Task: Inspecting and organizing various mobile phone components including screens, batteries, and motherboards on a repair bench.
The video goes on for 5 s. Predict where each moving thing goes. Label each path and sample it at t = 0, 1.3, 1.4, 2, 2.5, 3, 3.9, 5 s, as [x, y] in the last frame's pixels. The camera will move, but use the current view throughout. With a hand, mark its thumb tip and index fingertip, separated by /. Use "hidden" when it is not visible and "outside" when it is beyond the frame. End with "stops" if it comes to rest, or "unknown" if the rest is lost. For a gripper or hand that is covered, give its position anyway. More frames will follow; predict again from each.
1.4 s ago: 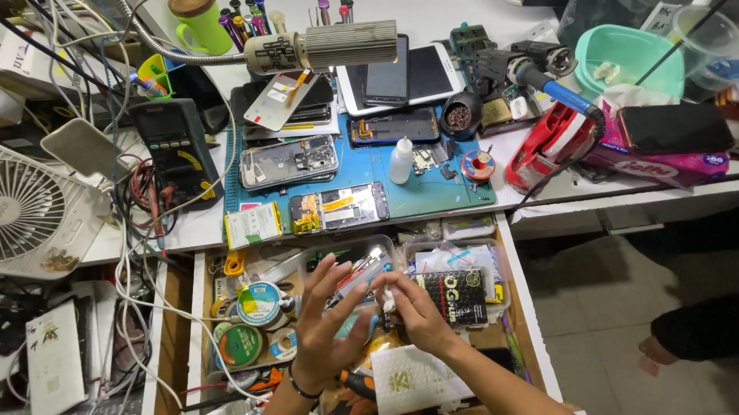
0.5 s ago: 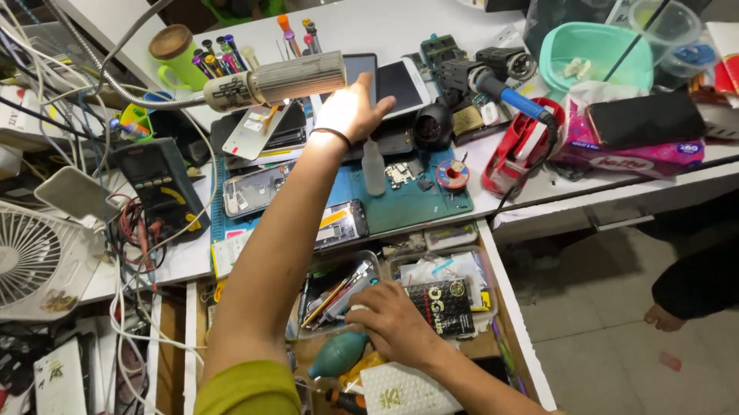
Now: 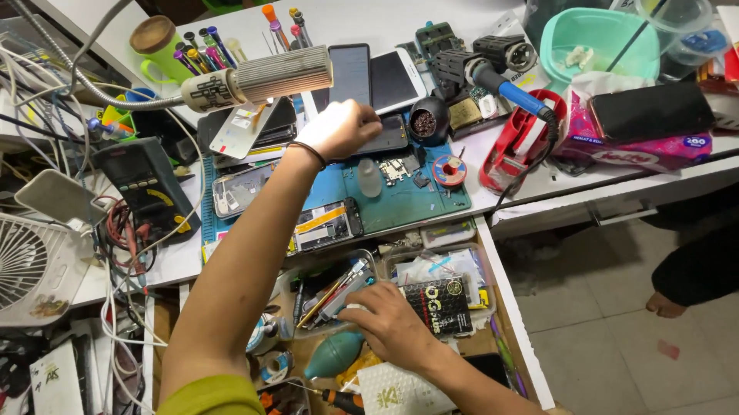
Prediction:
black smartphone: [350, 76] [342, 76] [337, 79] [296, 215] [341, 318] [338, 267] [317, 290] [211, 318]
left hand: [379, 126]/[376, 131] [360, 92]/[340, 109] [354, 100]/[340, 114] [296, 258]/[261, 194] [289, 334]/[341, 324] [332, 327]/[267, 255] [290, 325]/[255, 266] [265, 329]/[180, 290]
right hand: [354, 321]/[343, 315] [366, 304]/[350, 303] [364, 304]/[352, 302] [378, 314]/[356, 295] [409, 275]/[360, 288] [395, 271]/[336, 275] [372, 293]/[331, 289] [388, 311]/[366, 261]

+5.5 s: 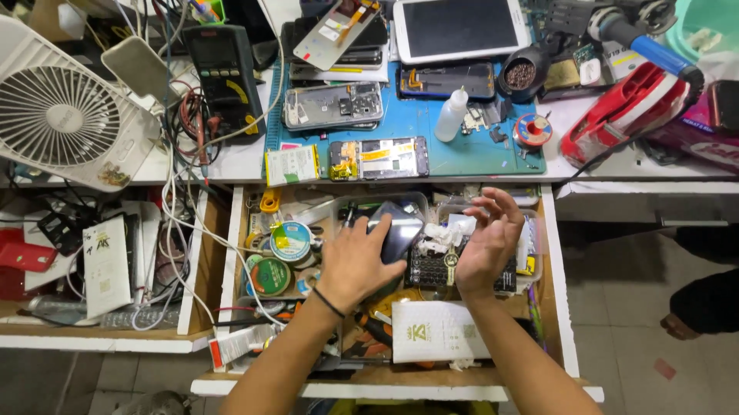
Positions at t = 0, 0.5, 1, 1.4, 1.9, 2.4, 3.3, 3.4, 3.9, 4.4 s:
black smartphone: [393, 233] [380, 223] stops
yellow and silver glue tube with black cap: hidden hidden [317, 251] [312, 247] [395, 252] [390, 255] [399, 263] [398, 254] hidden hidden
left hand: [406, 263]/[387, 219] [412, 238]/[383, 195] [323, 261]/[316, 246] [293, 256]/[293, 247] [371, 248]/[356, 267] [370, 251]/[352, 284] [389, 254]/[363, 266] [388, 255]/[370, 248] [283, 311]/[295, 286] [291, 329]/[304, 312]
right hand: [499, 223]/[499, 194] [487, 224]/[489, 198] [482, 227]/[485, 201] [431, 239]/[423, 211] [391, 260]/[386, 242] [389, 259]/[383, 244] [403, 251]/[399, 251] [402, 250]/[396, 243] [425, 250]/[429, 197] [417, 248]/[416, 202]

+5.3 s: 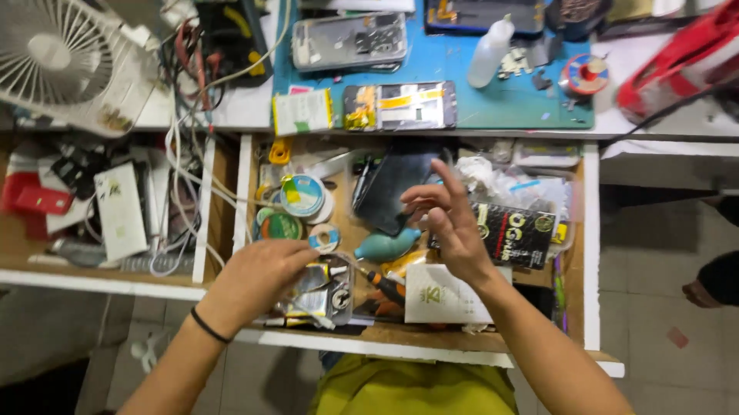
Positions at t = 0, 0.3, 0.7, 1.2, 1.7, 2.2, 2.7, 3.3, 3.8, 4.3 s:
left hand: [302, 270]/[313, 259] [260, 277]/[261, 263] [257, 279]/[258, 261] [285, 277]/[283, 266] [301, 271]/[297, 259] [299, 273]/[295, 260] [297, 272]/[298, 257] [296, 275]/[295, 258] [298, 278]/[296, 261] [304, 265]/[307, 218]
right hand: [435, 213]/[438, 160] [435, 212]/[438, 159] [436, 206]/[439, 155] [435, 216]/[434, 170] [431, 215]/[427, 174] [427, 218]/[424, 177] [425, 218]/[424, 177] [420, 221]/[419, 178] [421, 222]/[420, 178] [555, 184]/[575, 135]

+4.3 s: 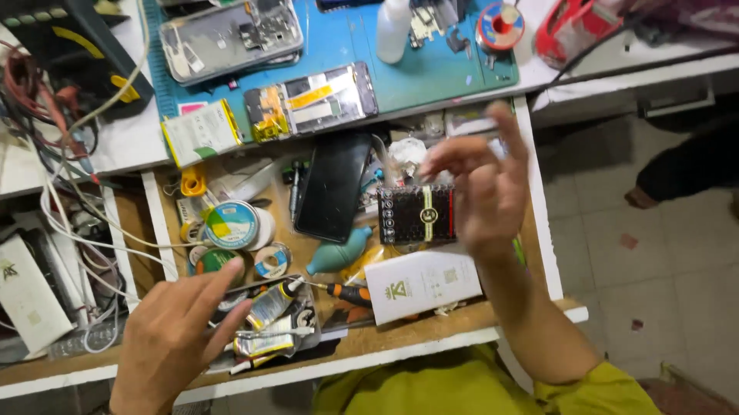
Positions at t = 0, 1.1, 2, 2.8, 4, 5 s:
crumpled white tissue: [406, 157] [414, 143] [361, 219] [308, 210] [473, 214] [502, 266]
left hand: [250, 307]/[236, 260] [358, 261]/[362, 244] [370, 215]/[374, 193] [331, 210]/[317, 177] [334, 228]/[275, 187] [412, 304]/[409, 267]
right hand: [485, 169]/[495, 111] [427, 133]/[413, 133] [365, 200]/[353, 228] [429, 119]/[425, 121] [478, 214]/[478, 210] [465, 185]/[451, 165]

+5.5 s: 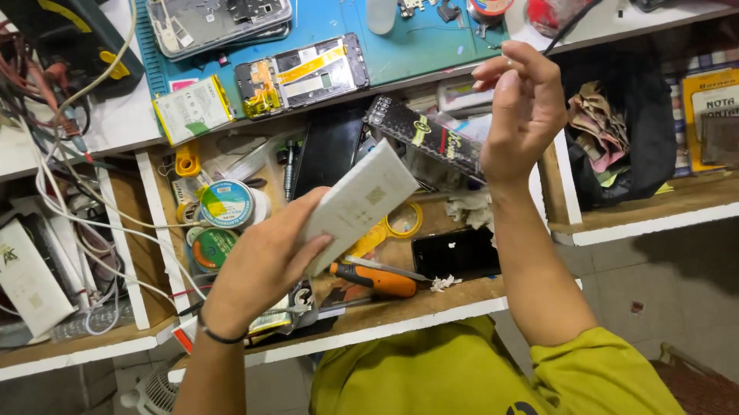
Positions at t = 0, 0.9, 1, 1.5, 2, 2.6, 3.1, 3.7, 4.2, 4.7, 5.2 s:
black smartphone: [327, 150] [327, 150] [327, 150] [327, 150] [341, 151] [341, 158] [340, 170] [384, 143] [406, 132] [382, 147] [369, 159]
black OG screen protector box: [425, 138] [420, 151] [419, 148] [443, 259] [432, 255] stops
white screen protector packet: [356, 205] [432, 292] stops
white charging cable: [191, 282] [191, 282] [191, 282] [191, 282] [191, 282] [191, 282] [191, 282] [191, 282] [198, 287] [170, 267] [176, 244]
left hand: [331, 239]/[333, 192] [405, 162]/[424, 143] [407, 159]/[419, 146] [424, 258]/[420, 226] [357, 188]/[311, 116] [350, 207]/[308, 126] [347, 225]/[310, 132] [308, 234]/[252, 163] [297, 322]/[288, 313] [297, 242]/[294, 228] [315, 212]/[313, 204]
right hand: [509, 76]/[503, 50] [461, 105]/[448, 82] [465, 108]/[453, 87] [515, 135]/[530, 100] [369, 156]/[353, 138] [388, 138]/[374, 118] [400, 129]/[391, 106] [384, 154]/[366, 128] [415, 130]/[383, 118] [390, 137]/[362, 146] [378, 154]/[354, 161]

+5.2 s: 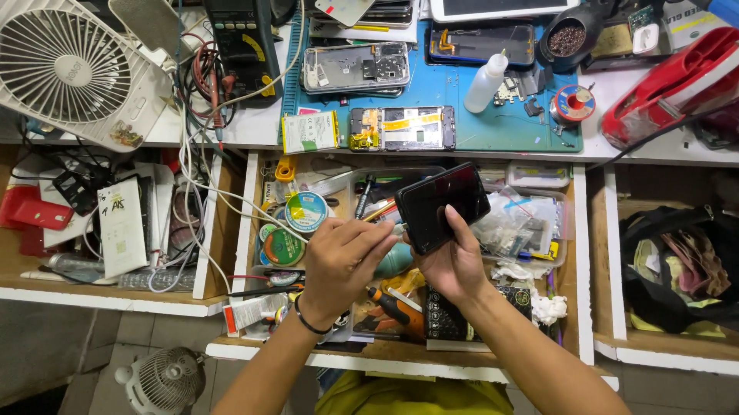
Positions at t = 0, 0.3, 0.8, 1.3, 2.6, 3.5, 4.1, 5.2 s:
black smartphone: [442, 207] [456, 201] [447, 207] [101, 210] [158, 208] [187, 214] stops
disassembled phone with orange flex cable: [402, 128] [402, 128] [402, 128] [402, 128] [402, 128] [406, 128] [406, 129] [437, 268]
white charging cable: [289, 228] [280, 230] [224, 242] stops
left hand: [396, 236]/[397, 228] [389, 235]/[391, 230] [412, 269]/[371, 190] [223, 241]/[54, 242] [171, 219]/[146, 208] [390, 157]/[416, 97] [391, 157]/[419, 90] [421, 271]/[484, 224]
right hand: [449, 205]/[429, 206] [450, 208]/[424, 200] [439, 214]/[421, 195] [423, 232]/[416, 209] [422, 226]/[439, 240] [398, 253]/[390, 214] [401, 244]/[392, 221] [462, 225]/[417, 208]

